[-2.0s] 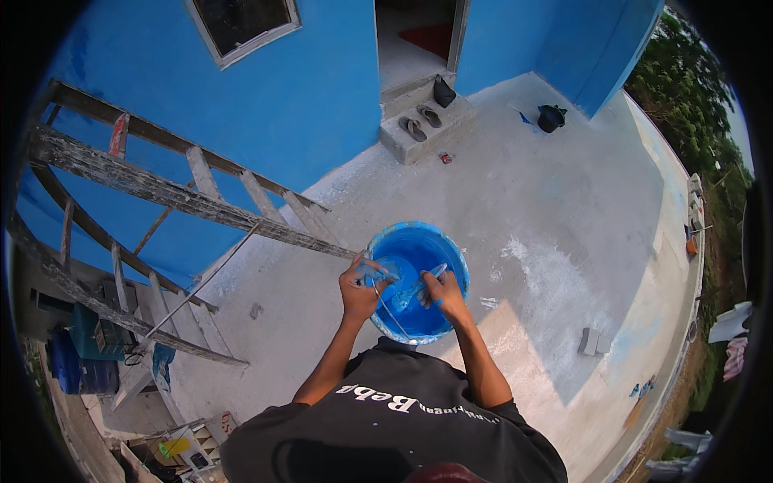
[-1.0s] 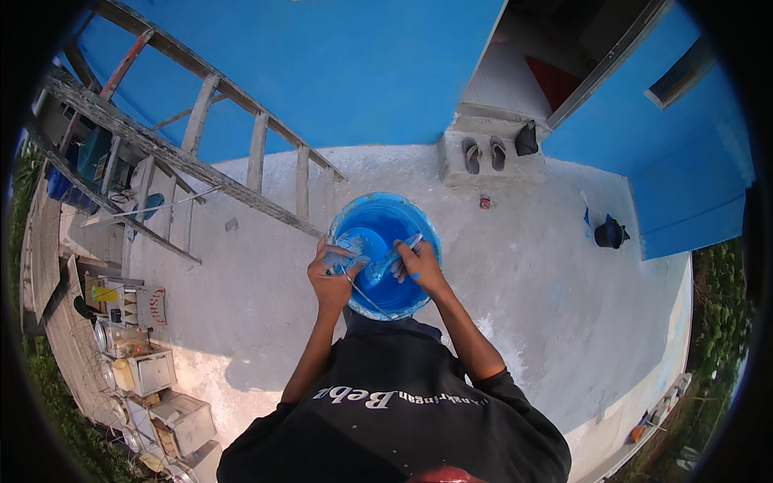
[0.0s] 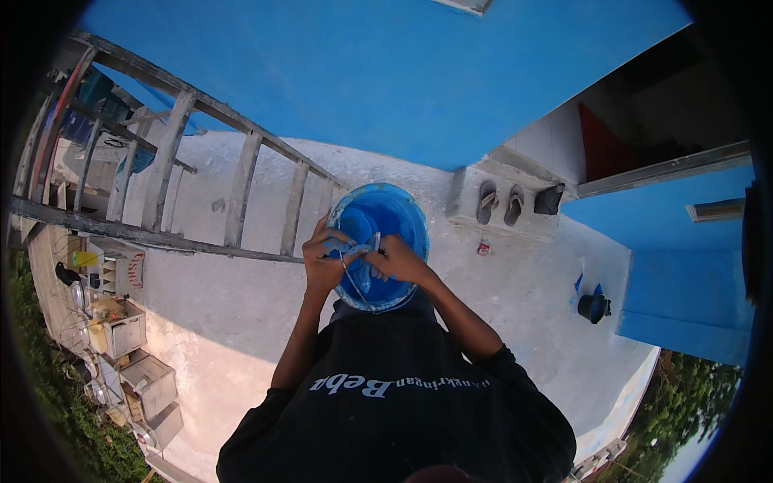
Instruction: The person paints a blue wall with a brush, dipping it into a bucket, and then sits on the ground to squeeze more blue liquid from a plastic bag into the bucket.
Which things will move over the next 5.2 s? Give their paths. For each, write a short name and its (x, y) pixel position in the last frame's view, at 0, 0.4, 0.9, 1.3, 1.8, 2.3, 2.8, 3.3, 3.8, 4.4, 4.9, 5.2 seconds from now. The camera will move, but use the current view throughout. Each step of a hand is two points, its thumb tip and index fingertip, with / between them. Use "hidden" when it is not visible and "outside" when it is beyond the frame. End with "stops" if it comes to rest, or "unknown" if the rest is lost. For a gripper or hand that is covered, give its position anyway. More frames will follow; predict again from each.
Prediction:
blue paint bucket: (377, 245) (376, 184) (389, 141) (379, 121) (364, 113) (348, 115) (353, 116) (346, 126) (356, 150) (355, 176) (358, 191) (348, 192)
paintbrush: (371, 256) (399, 207) (421, 133) (421, 132) (395, 135) (382, 146) (381, 120) (426, 129) (429, 115) (426, 123) (422, 136) (434, 107)
left hand: (364, 249)/(353, 247) (361, 191)/(351, 191) (367, 143)/(358, 149) (357, 118)/(350, 123) (355, 112)/(347, 111) (355, 126)/(342, 129) (347, 118)/(337, 120) (329, 128)/(324, 130) (337, 150)/(331, 152) (336, 176)/(330, 179) (339, 193)/(331, 199) (331, 196)/(324, 201)
right hand: (363, 253)/(369, 260) (398, 192)/(400, 207) (442, 138)/(430, 136) (438, 131)/(430, 136) (406, 133)/(406, 143) (379, 145)/(389, 144) (383, 123)/(391, 123) (427, 142)/(420, 141) (427, 132)/(421, 130) (425, 133)/(420, 133) (422, 143)/(418, 145) (432, 122)/(427, 121)

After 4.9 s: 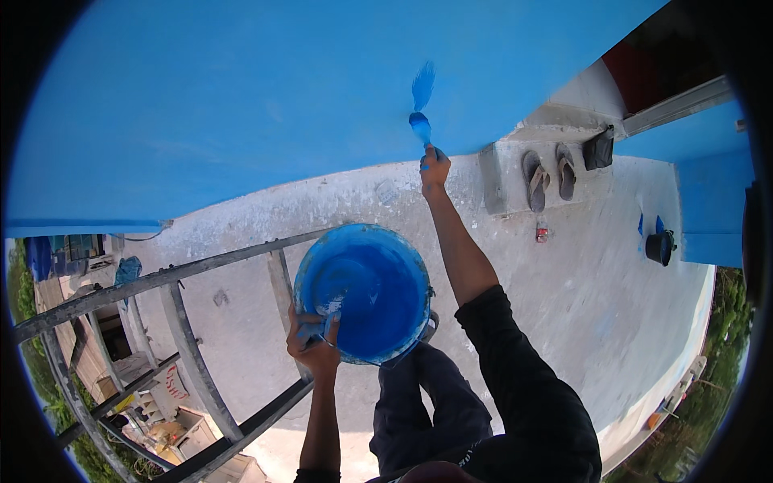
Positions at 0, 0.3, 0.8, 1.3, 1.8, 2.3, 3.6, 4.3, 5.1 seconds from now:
blue paint bucket: (362, 293) (348, 303) (356, 307) (362, 308) (354, 314) (357, 303) (262, 320) stops
paintbrush: (423, 132) (430, 83) (426, 116) (422, 113) (454, 81) (421, 131) (282, 121) (275, 120) (271, 115)
left hand: (334, 316)/(325, 328) (323, 325)/(316, 335) (338, 329)/(329, 338) (344, 329)/(337, 339) (337, 335)/(331, 343) (336, 325)/(328, 331) (259, 353)/(249, 355) (255, 345)/(247, 354) (249, 346)/(245, 353)
right hand: (428, 143)/(423, 146) (439, 113)/(427, 113) (434, 132)/(427, 136) (433, 133)/(426, 136) (460, 115)/(449, 113) (428, 146)/(423, 148) (292, 148)/(292, 142) (284, 149)/(285, 142) (277, 139)/(278, 133)

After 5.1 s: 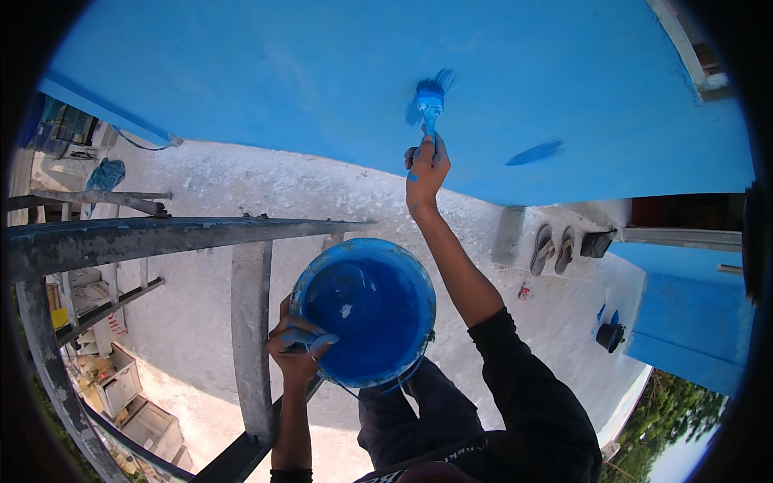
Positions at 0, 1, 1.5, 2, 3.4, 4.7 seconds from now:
blue paint bucket: (364, 313) (367, 336) (341, 343) (346, 376) (391, 404) (389, 417)
paintbrush: (430, 110) (453, 107) (472, 66) (449, 72) (512, 57) (501, 71)
left hand: (339, 338)/(323, 343) (318, 360)/(306, 370) (285, 370)/(273, 374) (294, 416)/(289, 422) (338, 444)/(332, 450) (335, 450)/(326, 454)
right hand: (429, 137)/(421, 128) (456, 136)/(446, 130) (474, 107)/(464, 95) (448, 104)/(438, 96) (509, 99)/(502, 86) (502, 101)/(490, 95)

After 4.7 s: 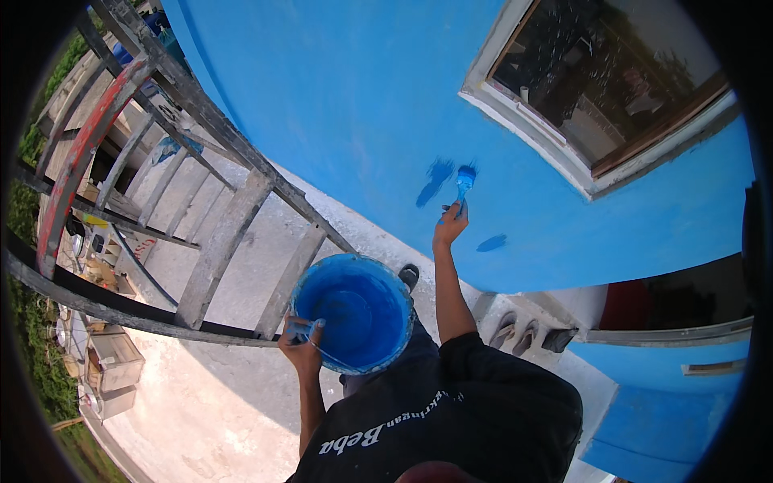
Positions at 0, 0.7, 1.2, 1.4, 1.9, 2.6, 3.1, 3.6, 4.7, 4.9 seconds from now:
blue paint bucket: (353, 314) (344, 311) (346, 304) (356, 292) (359, 290) (363, 294) (356, 297) (342, 299) (354, 299) (354, 298)
paintbrush: (464, 186) (455, 182) (380, 276) (376, 288) (372, 272) (365, 274) (360, 279) (369, 195) (362, 184) (360, 203)
left hand: (321, 321)/(313, 327) (317, 320)/(310, 326) (330, 311)/(322, 317) (346, 301)/(333, 303) (353, 300)/(339, 304) (359, 299)/(348, 302) (347, 301)/(336, 306) (329, 315)/(322, 321) (332, 314)/(330, 323) (332, 313)/(332, 323)
right hand: (457, 202)/(457, 198) (450, 200)/(444, 198) (407, 268)/(400, 268) (386, 292)/(384, 286) (380, 280)/(383, 274) (376, 281)/(375, 274) (380, 280)/(378, 277) (378, 219)/(376, 217) (352, 199)/(353, 198) (352, 208)/(351, 209)

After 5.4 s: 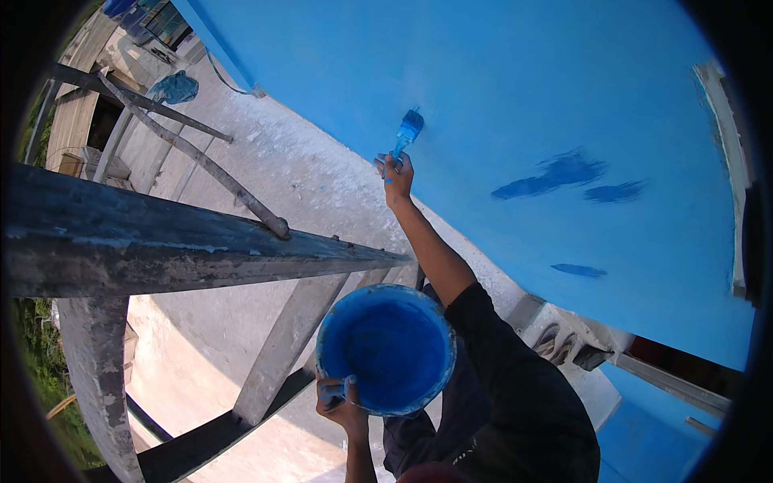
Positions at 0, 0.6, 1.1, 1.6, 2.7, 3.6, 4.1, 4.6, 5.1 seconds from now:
blue paint bucket: (385, 350) (379, 356) (374, 368) (374, 376) (381, 379) (351, 422) (319, 456) (312, 452) (287, 411)
paintbrush: (407, 133) (409, 124) (416, 119) (415, 149) (415, 93) (358, 161) (363, 150) (354, 157) (339, 173)
paint-stained stepladder: (193, 260) (193, 260) (193, 260) (193, 260) (193, 260) (193, 260) (193, 260) (112, 270) (113, 279)
left hand: (351, 376)/(349, 386) (343, 382)/(338, 387) (340, 394)/(335, 398) (343, 400)/(338, 405) (349, 401)/(337, 398) (318, 438)/(311, 439) (262, 470)/(224, 452) (235, 459)/(189, 427) (210, 433)/(202, 408)
right hand: (386, 156)/(386, 155) (388, 148)/(387, 145) (397, 145)/(396, 140) (402, 163)/(400, 164) (398, 124)/(397, 121) (364, 196)/(354, 198) (365, 183)/(357, 187) (361, 189)/(353, 195) (346, 201)/(337, 203)

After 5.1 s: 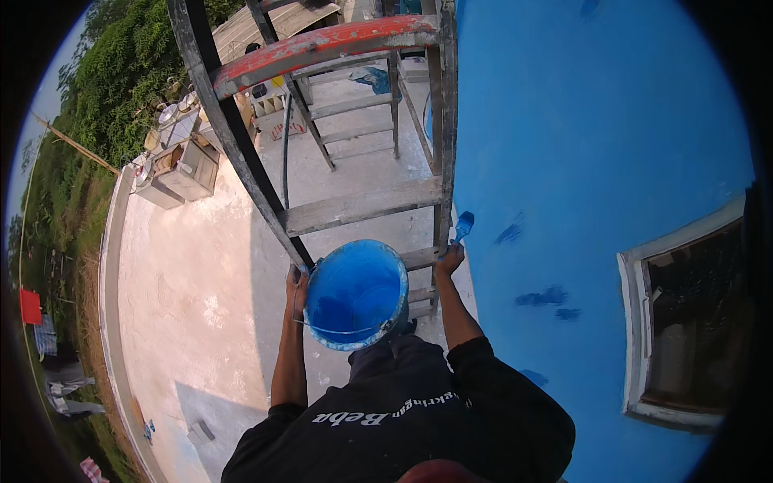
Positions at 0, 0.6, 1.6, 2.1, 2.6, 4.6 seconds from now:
blue paint bucket: (355, 295) (336, 306) (320, 309) (410, 346) (472, 317) (445, 244)
paintbrush: (463, 228) (453, 242) (431, 251) (483, 313) (480, 327) (510, 230)
paint-stained stepladder: (353, 169) (346, 187) (320, 175) (309, 182) stops
left hand: (307, 266)/(305, 257) (289, 274)/(287, 265) (277, 287)/(260, 258) (379, 335)/(369, 316) (453, 308)/(450, 304) (435, 246)/(430, 244)
right hand: (456, 241)/(451, 240) (444, 257)/(438, 253) (425, 264)/(421, 262) (491, 336)/(481, 332) (482, 335)/(485, 342) (491, 232)/(494, 234)

